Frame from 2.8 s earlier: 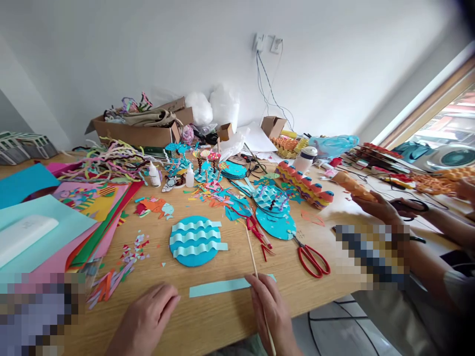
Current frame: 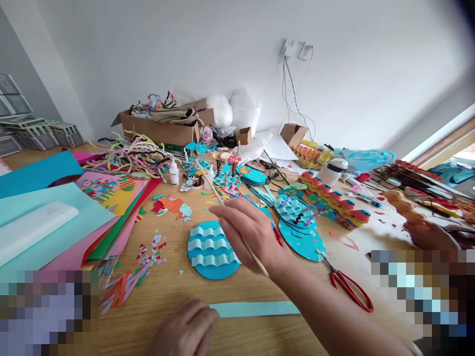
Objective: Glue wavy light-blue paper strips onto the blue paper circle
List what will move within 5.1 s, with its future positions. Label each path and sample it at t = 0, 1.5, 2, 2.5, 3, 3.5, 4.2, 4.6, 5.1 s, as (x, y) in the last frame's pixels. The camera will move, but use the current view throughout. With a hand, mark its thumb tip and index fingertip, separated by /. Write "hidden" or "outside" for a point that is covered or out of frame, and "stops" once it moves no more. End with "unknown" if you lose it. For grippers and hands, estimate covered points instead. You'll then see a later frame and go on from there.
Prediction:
wooden skewer: (233, 223) (275, 322) (266, 344) (253, 340) (254, 348) (252, 347) outside outside outside
left hand: (204, 322)/(217, 317) (189, 309)/(216, 284) (186, 316)/(213, 291) (191, 314)/(213, 295) (192, 314)/(213, 294) (191, 314)/(212, 294) (189, 315)/(212, 295) (188, 315)/(213, 294) (189, 321)/(215, 304)
right hand: (222, 221)/(208, 212) (254, 323)/(242, 312) (240, 330)/(226, 322) (234, 326)/(220, 319) (234, 329)/(219, 321) (232, 327)/(215, 320) (236, 332)/(221, 324) (237, 337)/(222, 334) (259, 349)/(246, 340)

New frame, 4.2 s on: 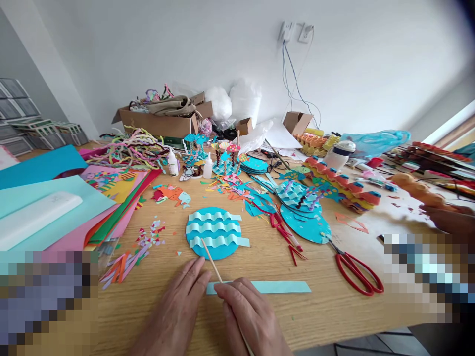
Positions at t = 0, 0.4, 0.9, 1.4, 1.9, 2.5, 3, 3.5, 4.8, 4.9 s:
wooden skewer: (228, 296) (227, 300) (244, 295) (316, 277) (301, 252) (304, 272) stops
light-blue paper strip: (260, 287) (260, 287) (260, 287) (260, 287) (266, 289) (250, 289) (247, 286) (240, 289) (220, 257) (220, 257)
left hand: (187, 292)/(210, 274) (185, 292)/(210, 273) (185, 295)/(210, 280) (213, 301)/(220, 296) (225, 295)/(229, 296) (211, 291)/(222, 284) (216, 300)/(234, 276) (224, 283)/(221, 285) (190, 281)/(206, 273) (190, 282)/(206, 273)
right hand: (229, 301)/(212, 292) (230, 306)/(214, 302) (249, 314)/(234, 303) (316, 282)/(291, 258) (310, 265)/(290, 246) (281, 295)/(271, 284) (279, 299)/(274, 301) (267, 292)/(268, 299) (245, 253)/(244, 262) (245, 254)/(245, 263)

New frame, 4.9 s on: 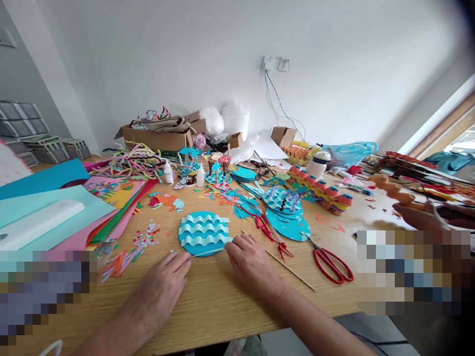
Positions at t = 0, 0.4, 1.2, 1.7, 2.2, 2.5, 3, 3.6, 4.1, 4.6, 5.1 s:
light-blue paper strip: (208, 252) (208, 245) (206, 257) (205, 257) (205, 260) (207, 266) (208, 281) (209, 275) (211, 267) (205, 252) (203, 253)
left hand: (181, 273)/(195, 267) (182, 271)/(195, 257) (181, 280)/(192, 262) (180, 273)/(192, 263) (189, 262)/(189, 261) (193, 265)/(196, 264) (192, 279)/(195, 278) (187, 273)/(193, 265) (188, 266)/(190, 264) (183, 260)/(188, 262) (182, 256)/(186, 263)
right hand: (230, 248)/(230, 257) (227, 250)/(226, 258) (224, 256)/(225, 262) (224, 254)/(223, 259) (228, 261)/(221, 264) (223, 269)/(217, 260) (225, 304)/(212, 275) (228, 289)/(213, 280) (230, 277)/(219, 267) (223, 250)/(224, 258) (220, 254)/(223, 260)

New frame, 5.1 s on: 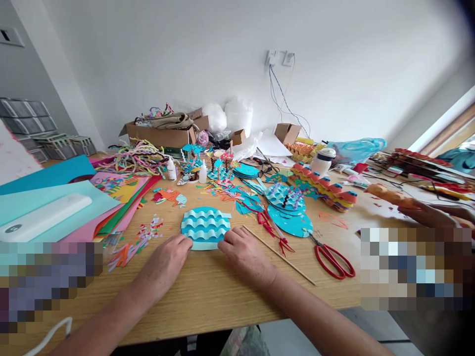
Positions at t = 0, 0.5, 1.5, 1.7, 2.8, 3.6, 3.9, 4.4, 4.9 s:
light-blue paper strip: (205, 246) (204, 248) (205, 246) (204, 256) (205, 249) (211, 245) (238, 253) (232, 260) (224, 262)
left hand: (184, 248)/(189, 255) (184, 252)/(192, 256) (186, 253)/(190, 256) (186, 254)/(195, 255) (182, 248)/(190, 255) (188, 250)/(191, 255) (200, 250)/(203, 255) (213, 264)/(222, 270) (219, 276)/(222, 270)
right hand: (221, 247)/(224, 253) (219, 249)/(224, 253) (226, 242)/(224, 249) (223, 244)/(221, 251) (228, 245)/(222, 251) (232, 243)/(229, 247) (230, 243)/(233, 245) (235, 244)/(225, 237) (235, 240)/(226, 237)

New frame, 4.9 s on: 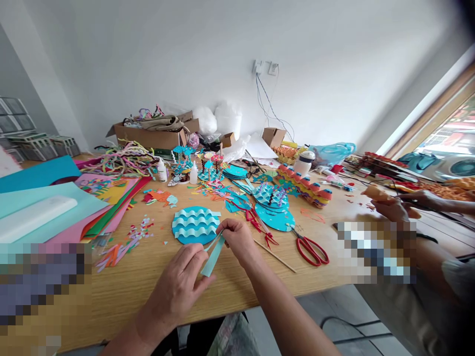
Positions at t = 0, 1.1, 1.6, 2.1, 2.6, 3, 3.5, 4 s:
light-blue paper strip: (214, 255) (203, 260) (208, 264) (205, 260) (177, 237) (180, 241) (187, 246) (196, 257)
red-handled scissors: (308, 247) (308, 247) (306, 246) (318, 247) (271, 288) (226, 290) (223, 280) (229, 279)
left hand: (208, 266)/(212, 261) (187, 266)/(182, 274) (191, 268)/(183, 278) (189, 263)/(183, 270) (159, 252)/(152, 249) (162, 258)/(158, 254) (170, 262)/(165, 263) (173, 272)/(168, 267)
right hand: (224, 235)/(216, 233) (224, 252)/(228, 264) (307, 249)/(307, 252) (326, 257)/(323, 253) (275, 287)/(253, 303) (234, 278)/(201, 296) (229, 264)/(198, 288) (235, 265)/(207, 286)

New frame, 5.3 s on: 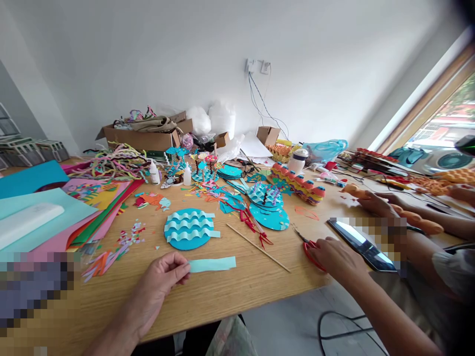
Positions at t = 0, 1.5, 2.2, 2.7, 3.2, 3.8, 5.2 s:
light-blue paper strip: (212, 265) (230, 271) (201, 265) (189, 272) (176, 280) (166, 319) (165, 298)
short light-blue paper strip: hidden (226, 255) (231, 271) stops
small translucent glue bottle: (187, 175) (187, 175) (187, 175) (187, 175) (188, 166) (214, 226) (184, 228)
left hand: (194, 265)/(188, 271) (208, 257)/(216, 248) (176, 263)/(183, 270) unknown
right hand: (311, 245)/(317, 256) (244, 255)/(242, 261) (199, 193)/(200, 187) (186, 177)/(188, 175) (189, 179)/(193, 176) (216, 227)/(224, 220) (179, 236)/(186, 233)

